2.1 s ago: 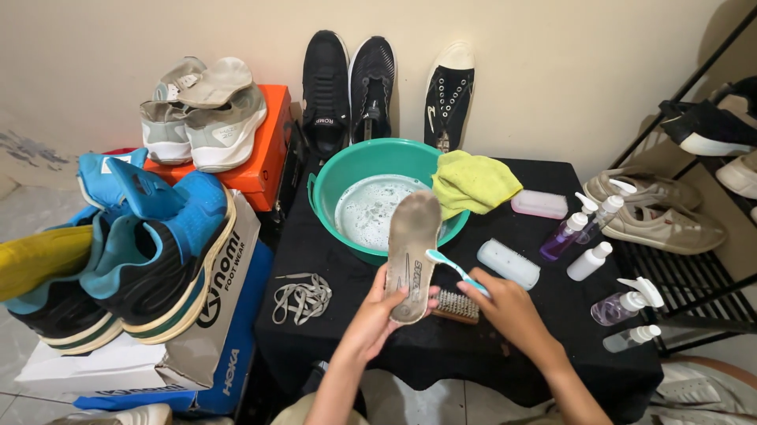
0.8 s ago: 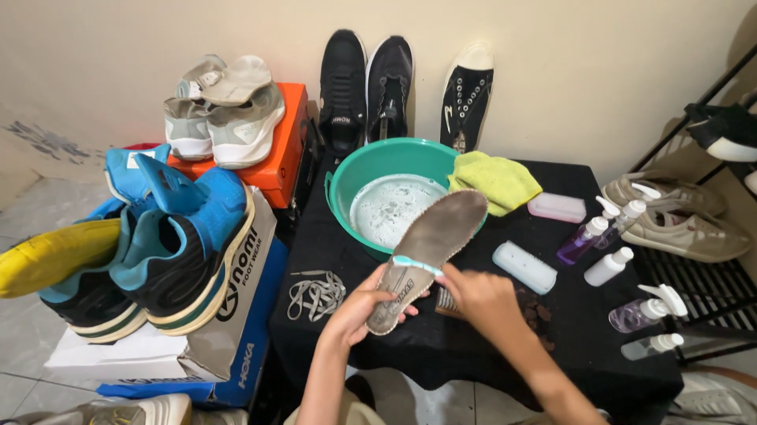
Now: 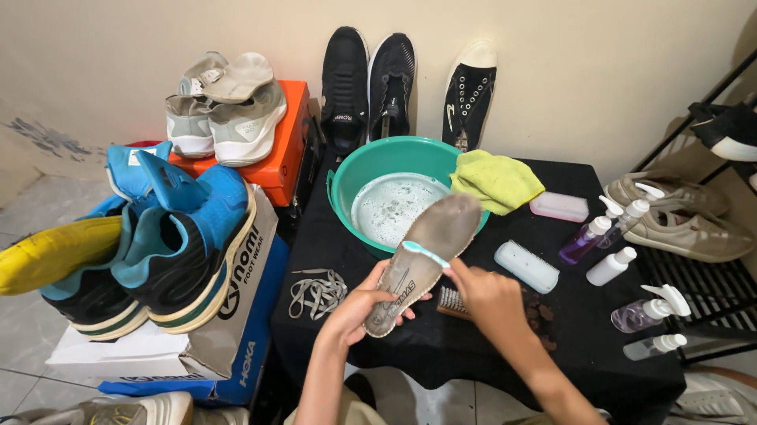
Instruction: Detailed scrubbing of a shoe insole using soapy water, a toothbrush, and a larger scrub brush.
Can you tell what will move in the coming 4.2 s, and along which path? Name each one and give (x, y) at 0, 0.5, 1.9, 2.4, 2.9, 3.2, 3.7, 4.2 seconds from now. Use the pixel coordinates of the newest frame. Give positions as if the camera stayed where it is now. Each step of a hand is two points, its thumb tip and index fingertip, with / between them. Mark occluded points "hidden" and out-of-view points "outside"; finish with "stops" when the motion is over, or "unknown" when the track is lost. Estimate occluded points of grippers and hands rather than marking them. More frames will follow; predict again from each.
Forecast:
teal and white toothbrush: (448, 267) (437, 276) (477, 265) (464, 283) (470, 267) (477, 261) (477, 262) (498, 256)
left hand: (394, 295)/(402, 260) (390, 304)/(402, 261) (389, 299)/(402, 262) (389, 295)/(392, 260) (389, 295)/(395, 262) (387, 296)/(393, 263) (382, 307)/(399, 269) (377, 306)/(394, 274)
right hand: (448, 271)/(453, 268) (442, 278)/(455, 277) (480, 272)/(494, 273) (468, 294)/(474, 287) (471, 278)/(477, 273) (479, 272)/(490, 269) (481, 267)/(494, 270) (502, 265)/(513, 265)

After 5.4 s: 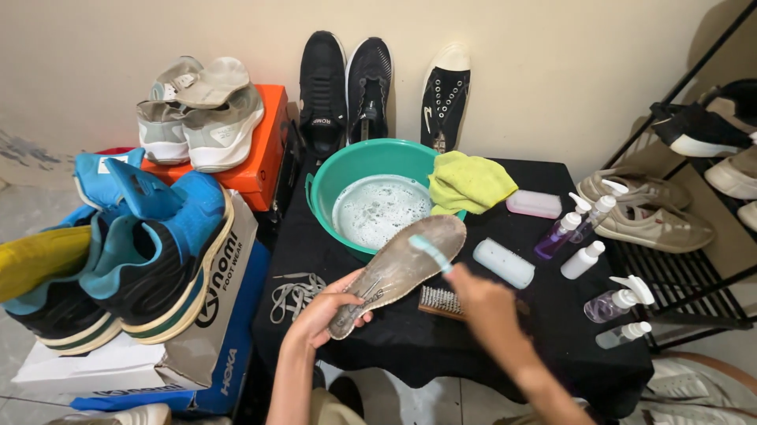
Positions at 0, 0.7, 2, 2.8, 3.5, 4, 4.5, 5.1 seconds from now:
dirty beige shoe insole: (396, 272) (396, 272) (398, 270) (395, 263) (381, 264) (381, 262) (372, 266) (381, 264)
teal and white toothbrush: (448, 268) (442, 272) (457, 272) (460, 271) (456, 258) (443, 280) (460, 257) (432, 280)
left hand: (356, 305)/(372, 272) (362, 303)/(369, 270) (357, 305)/(373, 272) (360, 299)/(366, 263) (343, 302)/(357, 266) (342, 300)/(356, 265) (344, 298)/(350, 262) (346, 299)/(357, 268)
right hand: (451, 278)/(460, 278) (442, 281)/(452, 279) (466, 287)/(468, 281) (461, 284)/(471, 285) (465, 267)/(466, 260) (446, 290)/(455, 291) (462, 265)/(468, 263) (440, 291)/(448, 291)

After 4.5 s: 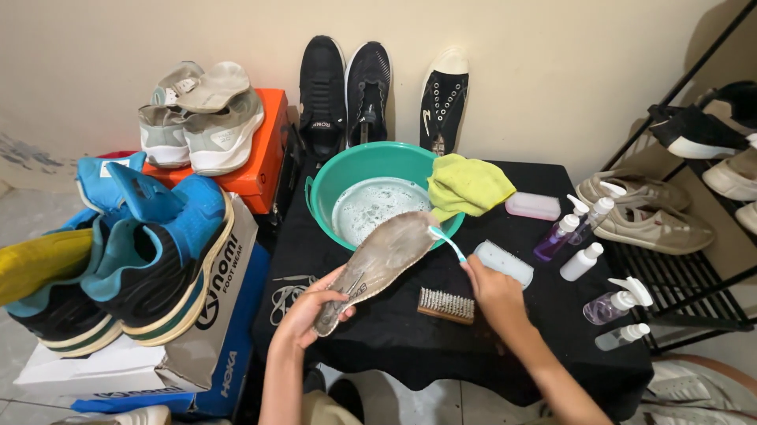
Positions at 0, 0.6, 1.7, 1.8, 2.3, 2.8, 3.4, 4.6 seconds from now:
dirty beige shoe insole: (375, 268) (384, 266) (377, 273) (377, 273) (374, 274) (373, 276) (377, 272) (384, 251)
teal and white toothbrush: (462, 260) (435, 282) (458, 277) (467, 270) (473, 264) (452, 265) (426, 278) (519, 265)
left hand: (347, 299)/(353, 264) (349, 301)/(360, 270) (334, 310)/(349, 279) (334, 310)/(348, 279) (331, 310)/(347, 279) (336, 310)/(350, 278) (338, 309)/(353, 279) (352, 290)/(353, 256)
right hand: (464, 267)/(471, 266) (443, 293)/(451, 293) (461, 289)/(465, 290) (472, 285)/(475, 280) (477, 272)/(485, 271) (459, 278)/(456, 268) (429, 286)/(437, 279) (506, 273)/(519, 261)

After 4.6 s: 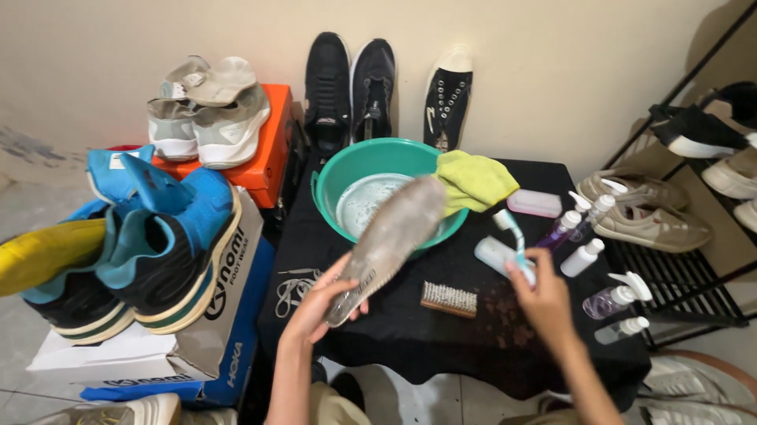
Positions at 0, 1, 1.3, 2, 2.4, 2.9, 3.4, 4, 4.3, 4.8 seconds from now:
dirty beige shoe insole: (387, 246) (391, 224) (387, 225) (374, 211) (356, 184) (352, 171) (365, 168) (365, 169) (371, 177) (378, 200)
teal and white toothbrush: (522, 256) (557, 295) (545, 290) stops
light blue scrub brush: (500, 259) (500, 259) (500, 259) (524, 213) (388, 200) (400, 199) (372, 173) (398, 207) (407, 198) (389, 161)
left hand: (355, 284)/(355, 251) (360, 249)/(383, 240) (354, 244)/(378, 245) (356, 229)/(364, 211) (340, 197)/(342, 180) (342, 184)/(338, 170) (351, 188)/(352, 171) (352, 186)/(350, 169) (348, 188)/(352, 173) (360, 192)/(371, 180)
right hand: (506, 269)/(519, 257) (565, 303)/(564, 302) (532, 281)/(547, 263) (512, 225)/(560, 207) (388, 211)/(385, 181) (391, 206)/(412, 193) (353, 164)/(383, 161) (392, 217)/(412, 202) (389, 190)/(418, 194) (379, 146)/(404, 150)

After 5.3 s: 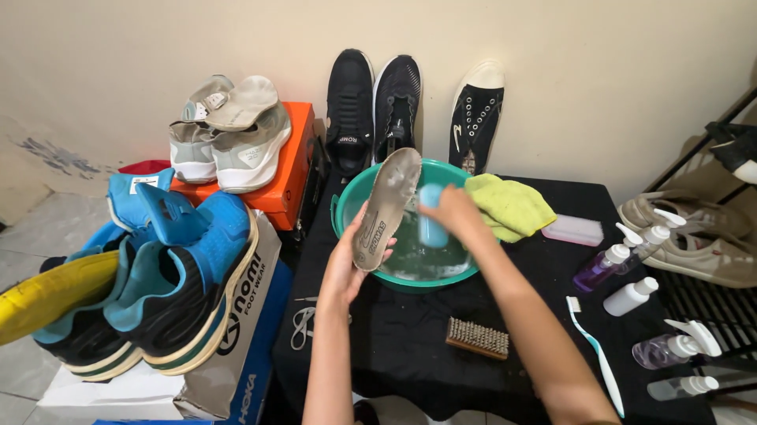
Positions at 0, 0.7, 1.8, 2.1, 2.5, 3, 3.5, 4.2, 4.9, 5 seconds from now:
dirty beige shoe insole: (387, 209) (395, 238) (367, 227) (382, 239) (382, 237) (365, 202) (369, 201) (379, 240) (363, 218) (362, 218)
light blue scrub brush: (432, 216) (417, 192) (427, 246) (413, 191) (445, 173) (434, 236) (429, 188) (411, 191) (427, 236) (428, 242)
left hand: (357, 219)/(367, 203) (371, 228)/(382, 216) (340, 226)/(351, 216) (354, 238)/(366, 223) (350, 237)/(364, 223) (327, 215)/(343, 199) (328, 224)/(339, 205) (345, 239)/(356, 228) (326, 227)/(338, 215) (324, 226)/(337, 214)
right hand: (409, 207)/(447, 200) (407, 180)/(433, 188) (412, 242)/(438, 230) (407, 182)/(431, 189) (430, 168)/(467, 157) (419, 233)/(446, 215) (419, 177)/(444, 181) (397, 181)/(426, 181) (414, 240)/(435, 217) (411, 245)/(431, 225)

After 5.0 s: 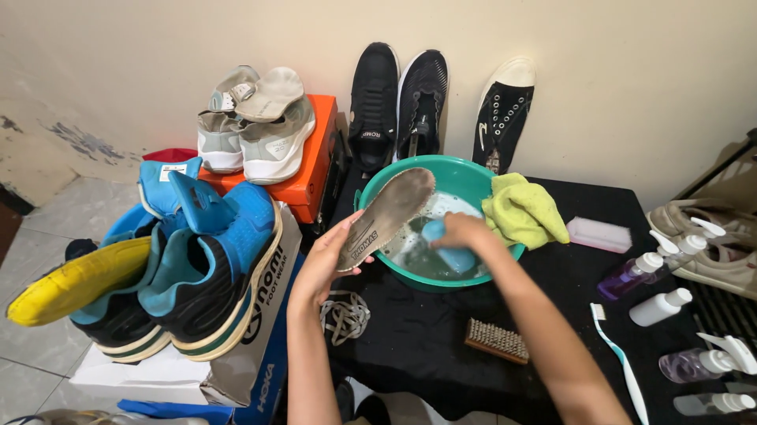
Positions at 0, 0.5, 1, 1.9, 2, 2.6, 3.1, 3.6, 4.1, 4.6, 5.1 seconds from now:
dirty beige shoe insole: (386, 217) (401, 235) (397, 219) (400, 208) (399, 235) (416, 220) (409, 223) (406, 214) (411, 223) (412, 221) (413, 216)
light blue scrub brush: (447, 243) (407, 189) (450, 172) (442, 186) (422, 188) (463, 170) (454, 207) (453, 219) (454, 172) (459, 175) (461, 206)
left hand: (347, 224)/(360, 212) (363, 214)/(380, 216) (360, 216)/(372, 211) (372, 216)/(379, 198) (382, 215)/(392, 200) (393, 222)/(399, 206) (384, 222)/(392, 207) (376, 219)/(386, 202) (387, 220)/(396, 205) stops
right hand: (430, 246)/(451, 226) (405, 171)/(425, 175) (438, 168)/(472, 157) (437, 171)/(457, 177) (422, 169)/(436, 177) (455, 161)/(485, 159) (435, 193)/(474, 190) (430, 208)/(469, 201) (446, 171)/(476, 150) (450, 179)/(477, 156) (456, 209)/(476, 183)

